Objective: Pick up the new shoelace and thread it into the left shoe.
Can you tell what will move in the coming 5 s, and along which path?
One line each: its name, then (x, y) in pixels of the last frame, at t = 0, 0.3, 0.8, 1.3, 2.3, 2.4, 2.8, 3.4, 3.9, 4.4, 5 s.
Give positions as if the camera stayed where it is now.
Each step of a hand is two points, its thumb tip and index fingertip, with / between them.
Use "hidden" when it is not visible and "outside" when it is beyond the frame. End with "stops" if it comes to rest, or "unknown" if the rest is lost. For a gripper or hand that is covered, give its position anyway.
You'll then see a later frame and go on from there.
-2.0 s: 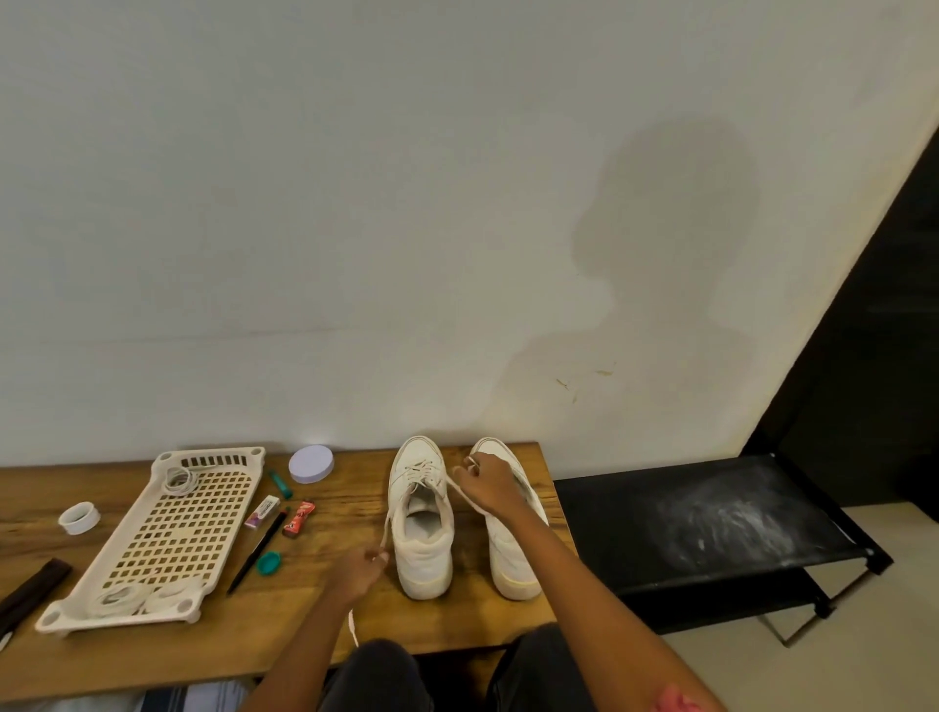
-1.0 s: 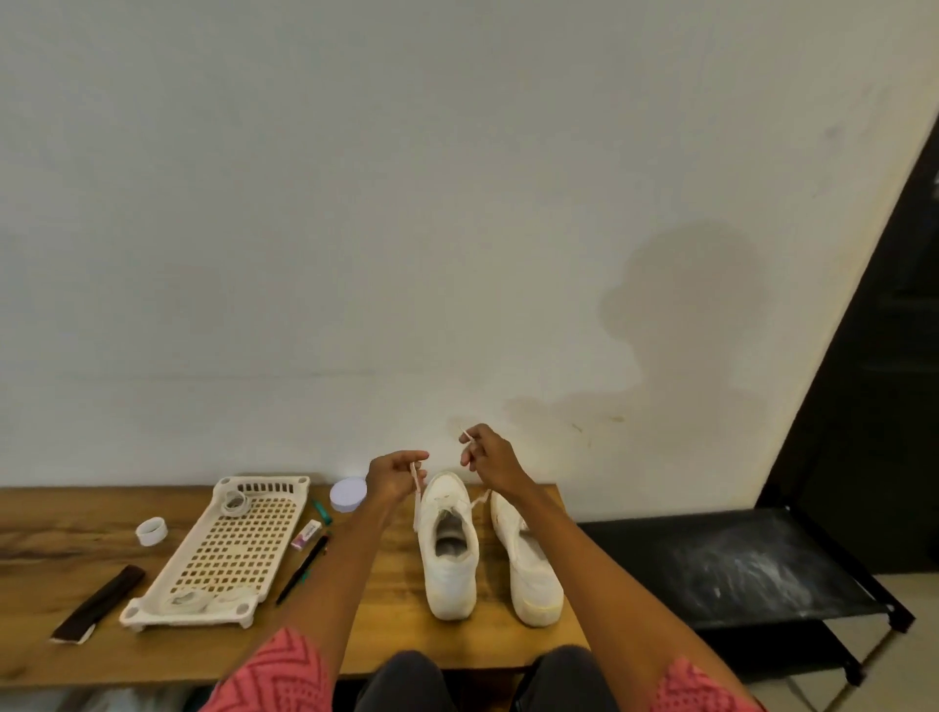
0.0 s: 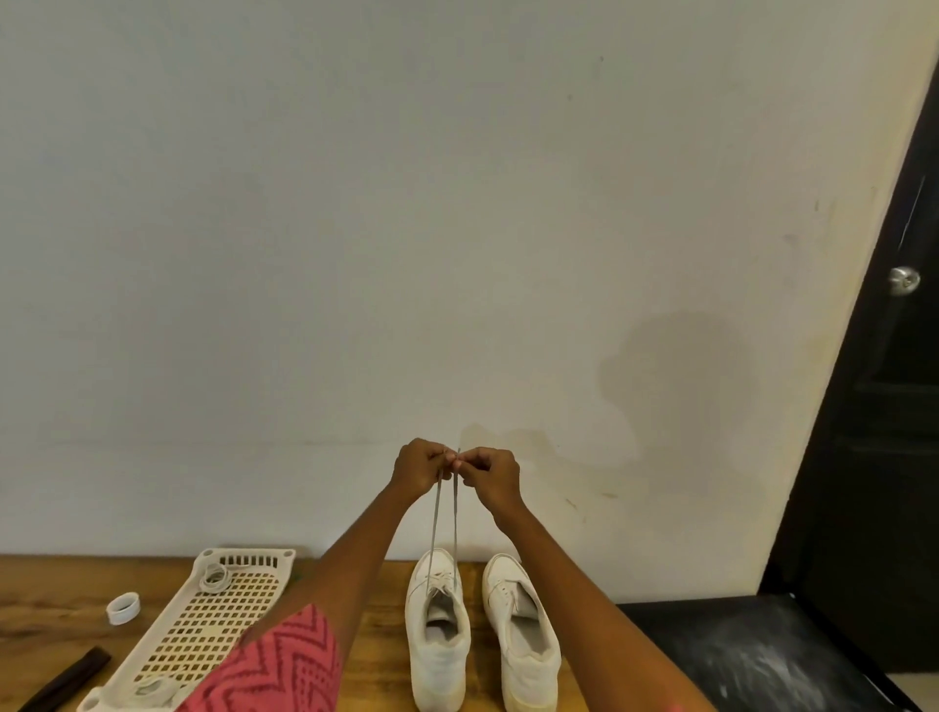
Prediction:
white shoelace: (445, 536) (445, 535) (442, 535) (438, 537) (442, 528) (444, 527) (451, 529) (445, 516) (441, 580) (453, 570) (442, 581)
left hand: (447, 455)/(451, 464) (449, 454)/(452, 457) (449, 456)/(450, 458) (442, 454)/(446, 460) (440, 441)/(457, 447) (445, 444)/(461, 449) (452, 455)/(467, 459) (434, 470)/(442, 476) (359, 565)/(343, 547) (443, 580)/(438, 579) (444, 581)/(440, 578)
right hand: (456, 462)/(454, 461) (453, 457)/(454, 458) (451, 455)/(452, 456) (451, 469)/(444, 454) (443, 618)/(455, 595) (439, 617)/(452, 595) (443, 558)/(455, 556) (421, 537)/(424, 548) (463, 538)/(457, 546) (454, 546)/(459, 541) (444, 587)/(444, 589)

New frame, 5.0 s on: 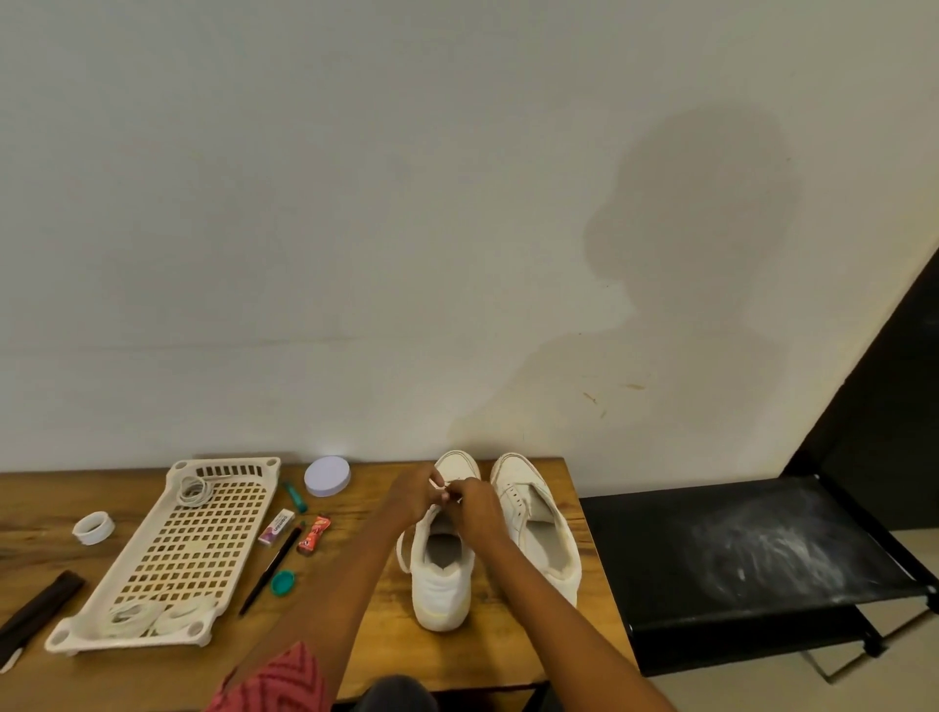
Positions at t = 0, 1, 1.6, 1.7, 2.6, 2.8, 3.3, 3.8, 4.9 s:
right hand: (446, 497)/(446, 497) (475, 484)/(467, 494) (452, 493)/(455, 491) (459, 487)/(459, 484) (460, 494)/(462, 501) (459, 481)/(457, 484) (457, 477)/(459, 471) (448, 484)/(445, 483) (459, 496)/(457, 491)

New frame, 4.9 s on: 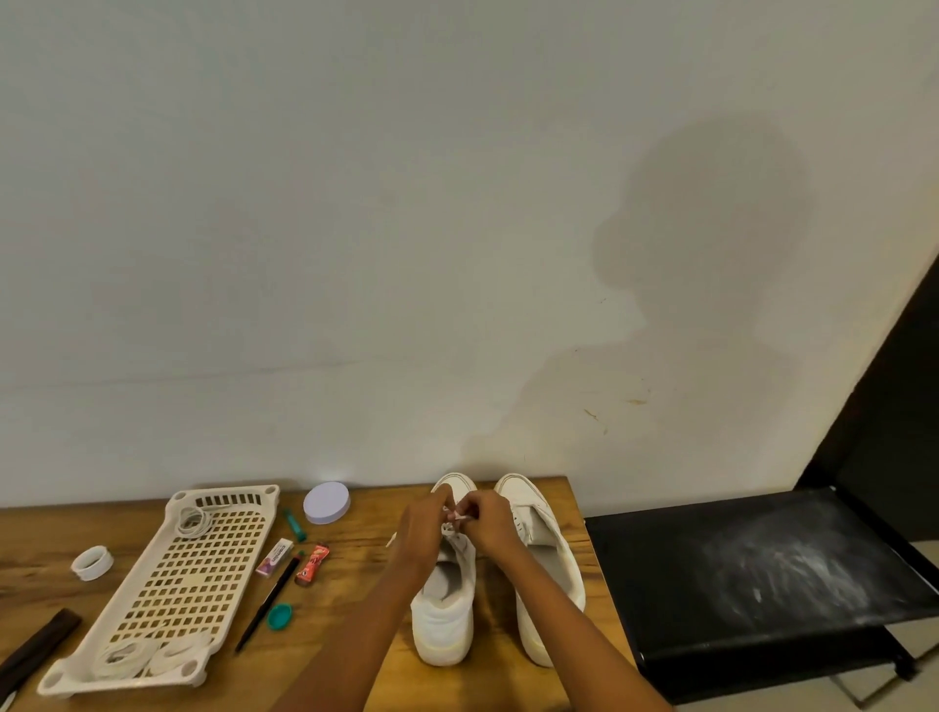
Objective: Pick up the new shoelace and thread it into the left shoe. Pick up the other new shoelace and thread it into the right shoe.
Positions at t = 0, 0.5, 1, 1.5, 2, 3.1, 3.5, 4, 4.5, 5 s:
white shoelace: (192, 521) (192, 521) (192, 521) (192, 521) (192, 521) (192, 521) (192, 521) (192, 521) (188, 513) (222, 512)
left hand: (445, 507)/(454, 518) (440, 512)/(444, 518) (431, 515)/(436, 516) (425, 535)/(430, 534) (417, 529)/(422, 530) (267, 602)/(272, 596) (90, 666)/(98, 667) (154, 599)/(147, 586) (174, 595)/(170, 568) (173, 601)/(167, 569)
right hand: (458, 521)/(457, 516) (450, 526)/(454, 503) (454, 505)/(457, 505) (469, 531)/(467, 522) (481, 518)/(480, 517) (336, 582)/(328, 570) (211, 631)/(205, 617) (213, 611)/(200, 591) (195, 552)/(175, 525) (217, 524)/(217, 496)

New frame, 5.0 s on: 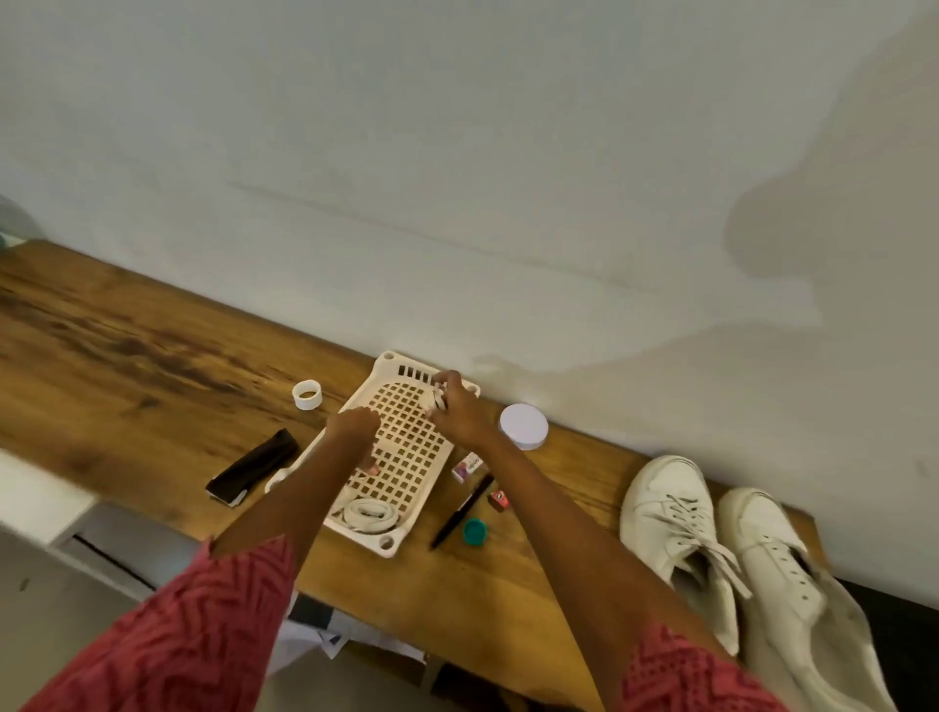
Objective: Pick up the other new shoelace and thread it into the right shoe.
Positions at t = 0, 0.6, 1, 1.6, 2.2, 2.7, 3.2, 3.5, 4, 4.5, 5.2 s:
white shoelace: (434, 398) (731, 404) outside outside outside outside outside outside outside outside (872, 434)
left hand: (376, 466)/(371, 430) (682, 389)/(694, 385) outside (707, 281)/(669, 256) outside (615, 323)/(595, 305) outside outside (723, 328)/(712, 357) (546, 396)/(543, 377) outside
right hand: (434, 411)/(435, 380) (786, 426)/(764, 372) outside outside outside outside outside outside outside outside outside

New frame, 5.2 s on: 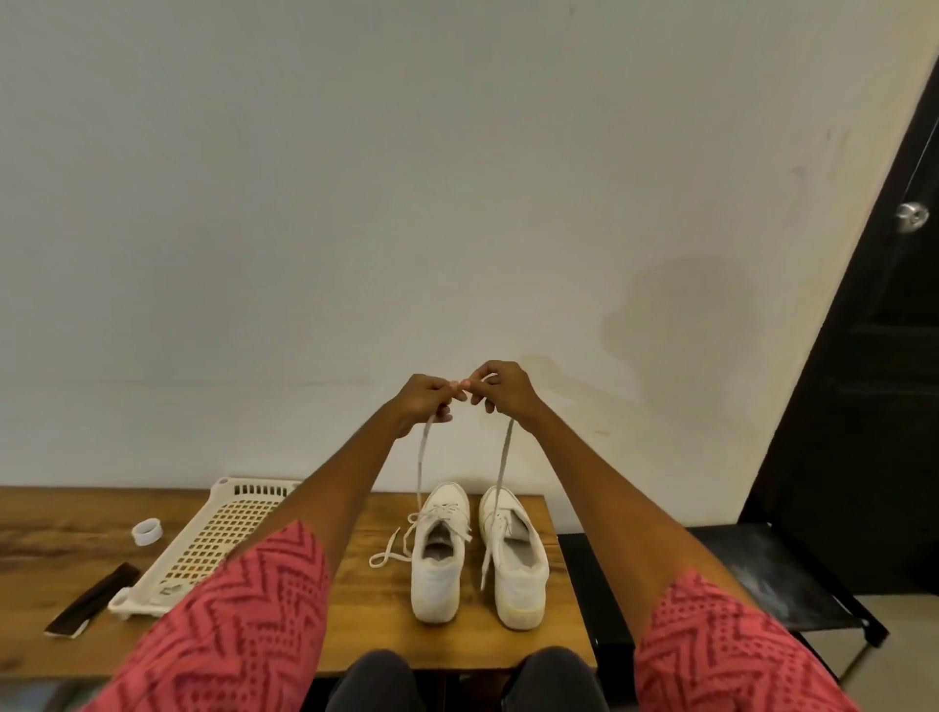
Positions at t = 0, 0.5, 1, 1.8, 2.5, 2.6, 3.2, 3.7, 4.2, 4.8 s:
white shoelace: (436, 414) (419, 436) (487, 466) (491, 539) (411, 560) (411, 560) (409, 564) (410, 564) (410, 559) (468, 556)
left hand: (454, 383)/(458, 398) (358, 442)/(352, 441) (480, 466)/(486, 474) (520, 496)/(511, 504) (510, 516)/(516, 518) (506, 518)/(515, 521) (509, 517)/(511, 522) (508, 518)/(509, 523) (504, 508)/(506, 514) (448, 473)/(448, 483)
right hand: (462, 380)/(471, 388) (518, 437)/(513, 440) (509, 464)/(499, 464) (554, 466)/(549, 469) (523, 494)/(519, 495) (522, 492)/(516, 493) (518, 508)/(518, 509) (519, 512)/(513, 514) (512, 507)/(514, 505) (517, 513)/(520, 519)

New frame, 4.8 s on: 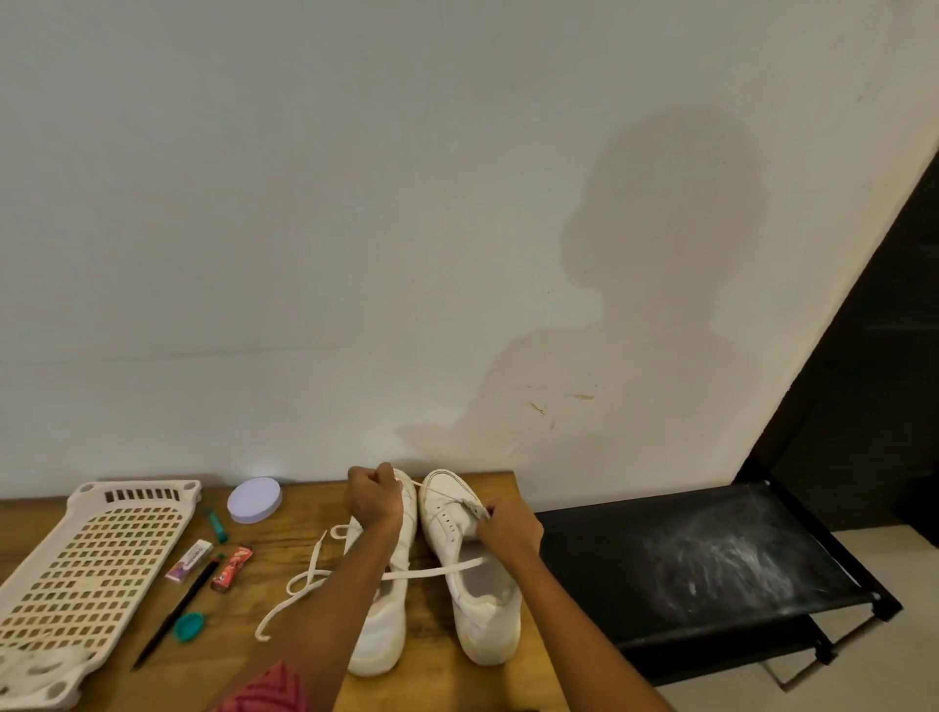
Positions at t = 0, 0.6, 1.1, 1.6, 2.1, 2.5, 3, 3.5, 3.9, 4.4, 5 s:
white shoelace: (412, 574) (451, 533) (515, 402) (497, 521) (499, 532) (516, 541) (455, 478) (460, 511) (528, 544) (523, 545) (519, 543)
left hand: (384, 467)/(384, 478) (354, 451)/(357, 453) (359, 452)/(363, 453) (369, 443)/(387, 450) (431, 434)/(435, 443) (441, 481)/(428, 487) (449, 506)/(432, 509) (435, 514)/(437, 523) (429, 515)/(429, 515) (427, 513)/(427, 513) (433, 506)/(434, 515)
right hand: (476, 511)/(481, 515) (515, 464)/(515, 467) (551, 302)/(558, 282) (493, 435)/(486, 438) (443, 477)/(441, 476) (486, 443)/(476, 446) (395, 372)/(386, 378) (444, 476)/(440, 481) (458, 495)/(458, 501) (447, 508)/(445, 516) (445, 505)/(442, 509)

